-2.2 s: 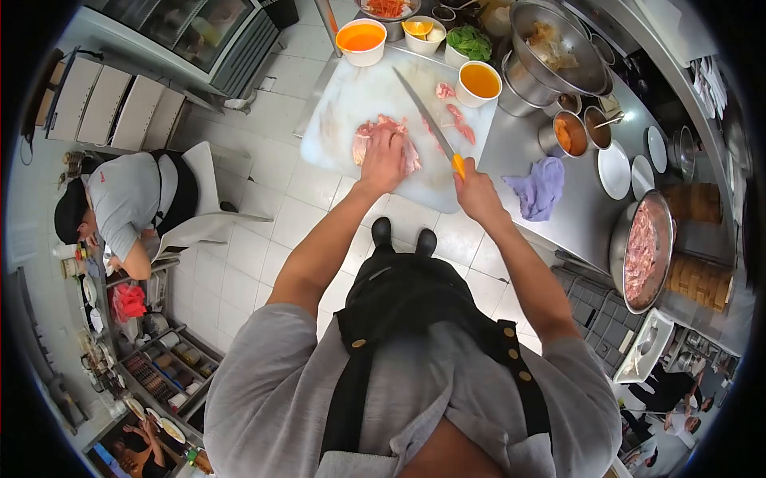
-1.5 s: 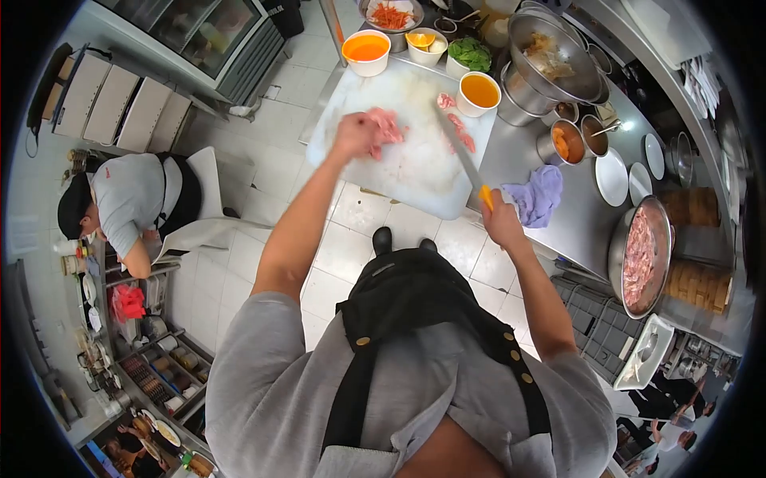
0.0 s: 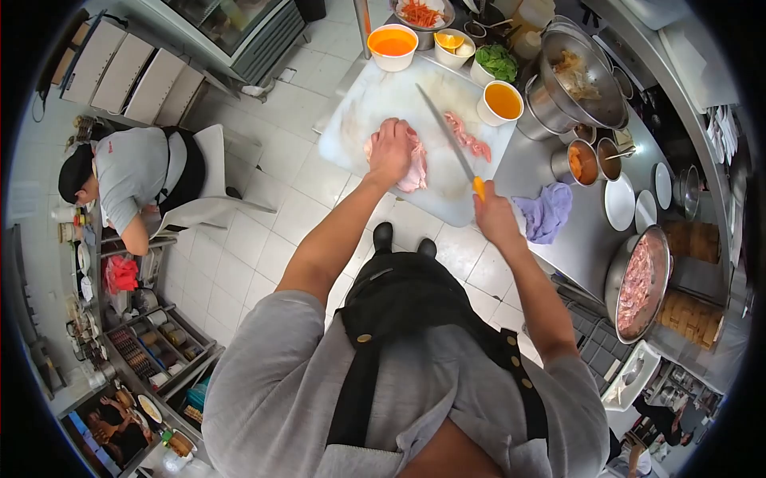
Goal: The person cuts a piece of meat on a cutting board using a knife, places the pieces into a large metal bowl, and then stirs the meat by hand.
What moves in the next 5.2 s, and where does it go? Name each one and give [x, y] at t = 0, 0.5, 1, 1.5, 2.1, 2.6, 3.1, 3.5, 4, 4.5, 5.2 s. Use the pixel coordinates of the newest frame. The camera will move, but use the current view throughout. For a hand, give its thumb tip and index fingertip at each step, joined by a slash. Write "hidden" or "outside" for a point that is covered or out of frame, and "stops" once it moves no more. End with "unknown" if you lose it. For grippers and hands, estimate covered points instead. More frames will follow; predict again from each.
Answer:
long knife with orange handle: [455, 146] [408, 124] [476, 146] [482, 157] [434, 165] [401, 126] [418, 161] [453, 161] [393, 124] [437, 152] [460, 179]
piece of raw meat: [402, 158] [399, 159] [392, 143] [395, 137] [391, 149] [389, 158] [389, 156] [389, 154] [390, 158] [391, 156] [388, 161]
left hand: [411, 137]/[408, 124] [410, 139]/[409, 128] [412, 174]/[417, 148] [402, 135]/[407, 127] [386, 133]/[386, 121] [393, 132]/[394, 120] [387, 131]/[389, 117] [384, 130]/[387, 116] [387, 135]/[388, 123] [385, 136]/[379, 124] [364, 136]/[370, 132]
right hand: [478, 195]/[488, 185] [433, 169]/[441, 160] [492, 195]/[503, 187] [497, 191]/[506, 181] [449, 207]/[461, 197] [418, 166]/[430, 149] [439, 205]/[449, 196] [463, 201]/[473, 191] [420, 165]/[427, 153] [460, 195]/[464, 188] [475, 215]/[478, 206]

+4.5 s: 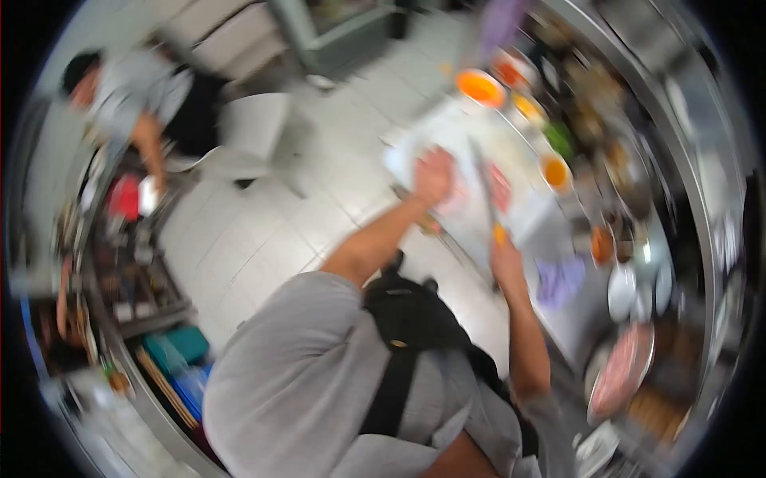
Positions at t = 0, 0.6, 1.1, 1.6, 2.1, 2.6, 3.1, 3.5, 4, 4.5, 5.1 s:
long knife with orange handle: [488, 197] [501, 227] [465, 222] [468, 228] [505, 191] [495, 201] [496, 210] [499, 210] [504, 222] [490, 227] [486, 225]
piece of raw meat: [445, 188] [439, 191] [439, 189] [439, 184] [447, 184] [446, 182] [450, 154] [487, 100] [468, 186] [467, 192] [457, 192]
left hand: [446, 168]/[444, 155] [427, 161]/[433, 160] [452, 192]/[457, 181] [456, 195]/[463, 184] [445, 203]/[455, 189] [447, 191]/[455, 184] [453, 122]/[460, 125] [505, 72]/[514, 79] [463, 199]/[476, 199] [470, 181]/[476, 167] [463, 194]/[470, 181]
right hand: [496, 241]/[500, 237] [504, 262]/[507, 255] [467, 266]/[480, 257] [462, 275]/[476, 267] [499, 244]/[510, 237] [494, 240]/[501, 233] [493, 251]/[503, 245] [497, 251]/[506, 243] [503, 265]/[515, 256] [484, 276]/[497, 269] [487, 275]/[499, 266]

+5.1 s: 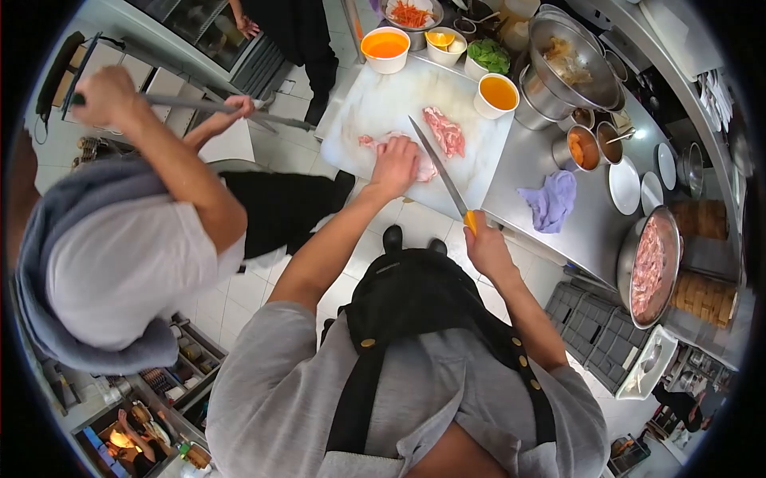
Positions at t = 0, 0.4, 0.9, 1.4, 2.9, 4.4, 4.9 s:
long knife with orange handle: [445, 177] [439, 175] [455, 154] [448, 188] [441, 165] [418, 124] [454, 131]
piece of raw meat: [402, 157] [397, 148] [396, 150] [395, 147] [392, 144] [389, 149] [390, 151]
left hand: [410, 155]/[411, 140] [420, 161]/[422, 150] [417, 162]/[419, 151] [417, 161]/[419, 149] [412, 162]/[411, 153] [425, 144]/[424, 138] [408, 143]/[411, 135]
right hand: [467, 228]/[476, 214] [461, 219]/[468, 207] [480, 205]/[488, 194] [473, 238]/[482, 225] [462, 208]/[467, 196] [443, 166]/[451, 154] [477, 186]/[485, 172]

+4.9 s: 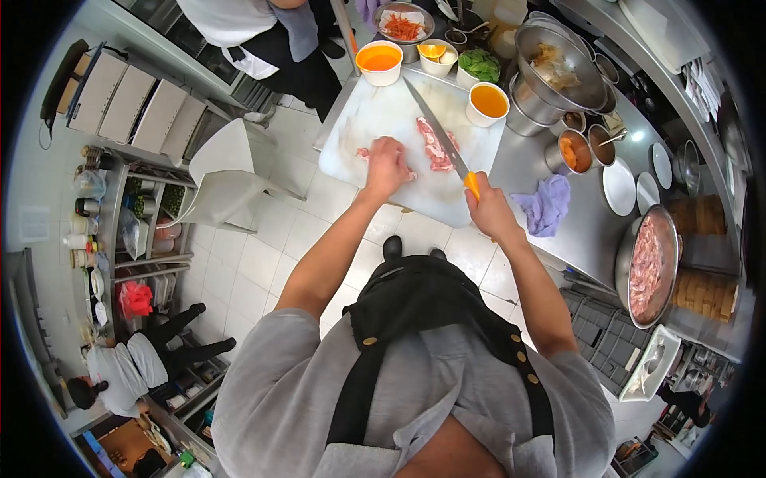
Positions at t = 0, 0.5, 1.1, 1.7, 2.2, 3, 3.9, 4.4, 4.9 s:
long knife with orange handle: [445, 140] [472, 169] [447, 176] [416, 172] [385, 137] [392, 142] [408, 165] [425, 160] [410, 186]
piece of raw meat: [384, 160] [400, 171] [400, 171] [396, 170] [380, 161] [374, 157] [375, 164] stops
left hand: [402, 153]/[404, 145] [428, 140]/[432, 139] [437, 118]/[431, 119] [392, 162]/[391, 147] [397, 165]/[392, 149] [397, 165]/[393, 151] [390, 160]/[385, 147] [383, 158]/[378, 144] [390, 166]/[387, 151]
right hand: [469, 191]/[476, 178] [482, 215]/[491, 203] [460, 216]/[466, 208] [443, 218]/[451, 204] [417, 174]/[421, 161] [417, 193]/[423, 172] [436, 199]/[440, 186] [452, 206]/[458, 193] [427, 230]/[438, 215]

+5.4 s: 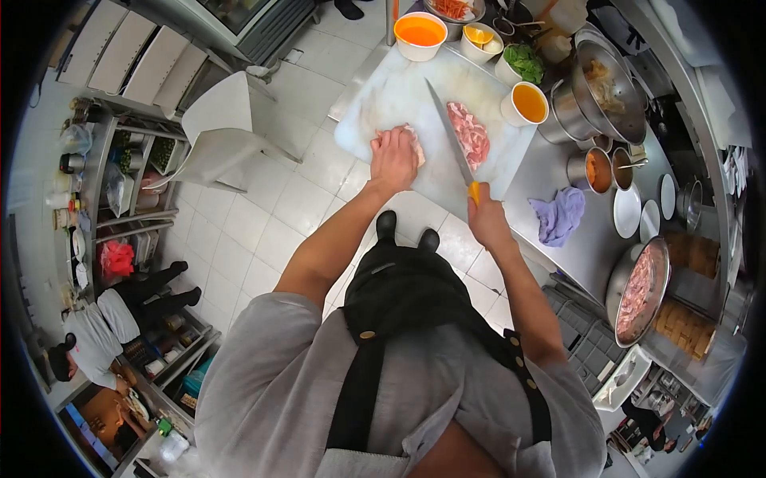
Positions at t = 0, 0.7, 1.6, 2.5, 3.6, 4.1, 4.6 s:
long knife with orange handle: [455, 146] [421, 143] [410, 132] [424, 164] [449, 150] [404, 132] [439, 161]
left hand: [412, 147]/[412, 130] [411, 148]/[409, 136] [410, 152]/[409, 139] [409, 150]/[408, 139] [406, 147]/[404, 135] [406, 148]/[404, 135] [395, 141]/[394, 130]
right hand: [466, 197]/[475, 185] [456, 181]/[460, 166] [435, 181]/[442, 170] [442, 221]/[452, 211] [471, 197]/[480, 186] [423, 185]/[433, 174] [461, 210]/[472, 197]

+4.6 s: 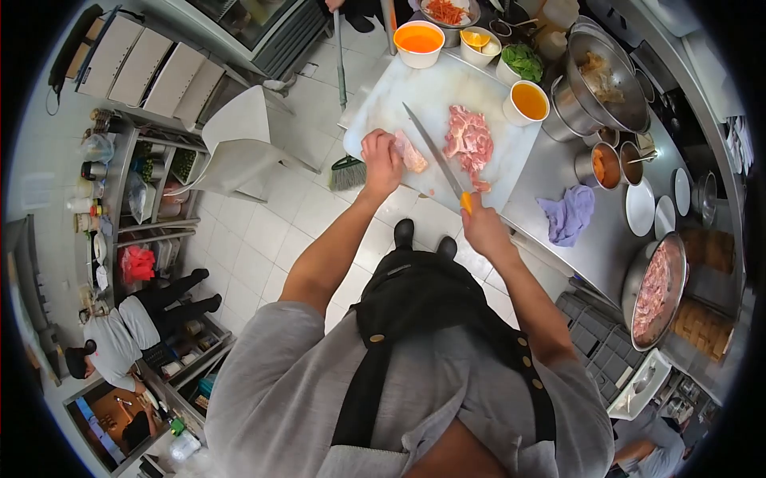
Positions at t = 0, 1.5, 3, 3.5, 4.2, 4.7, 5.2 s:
long knife with orange handle: [442, 163] [444, 148] [438, 173] [432, 162] [411, 150] [423, 174] [483, 150]
left hand: [400, 145]/[398, 134] [413, 147]/[413, 140] [403, 150]/[405, 144] [395, 150]/[396, 145] [394, 150]/[396, 145] [390, 154]/[395, 149] [426, 144]/[429, 139]
right hand: [465, 209]/[476, 196] [460, 189]/[468, 177] [460, 218]/[469, 204] [457, 209]/[468, 196] [442, 186]/[448, 174] [452, 211]/[458, 199] [498, 198]/[508, 187]

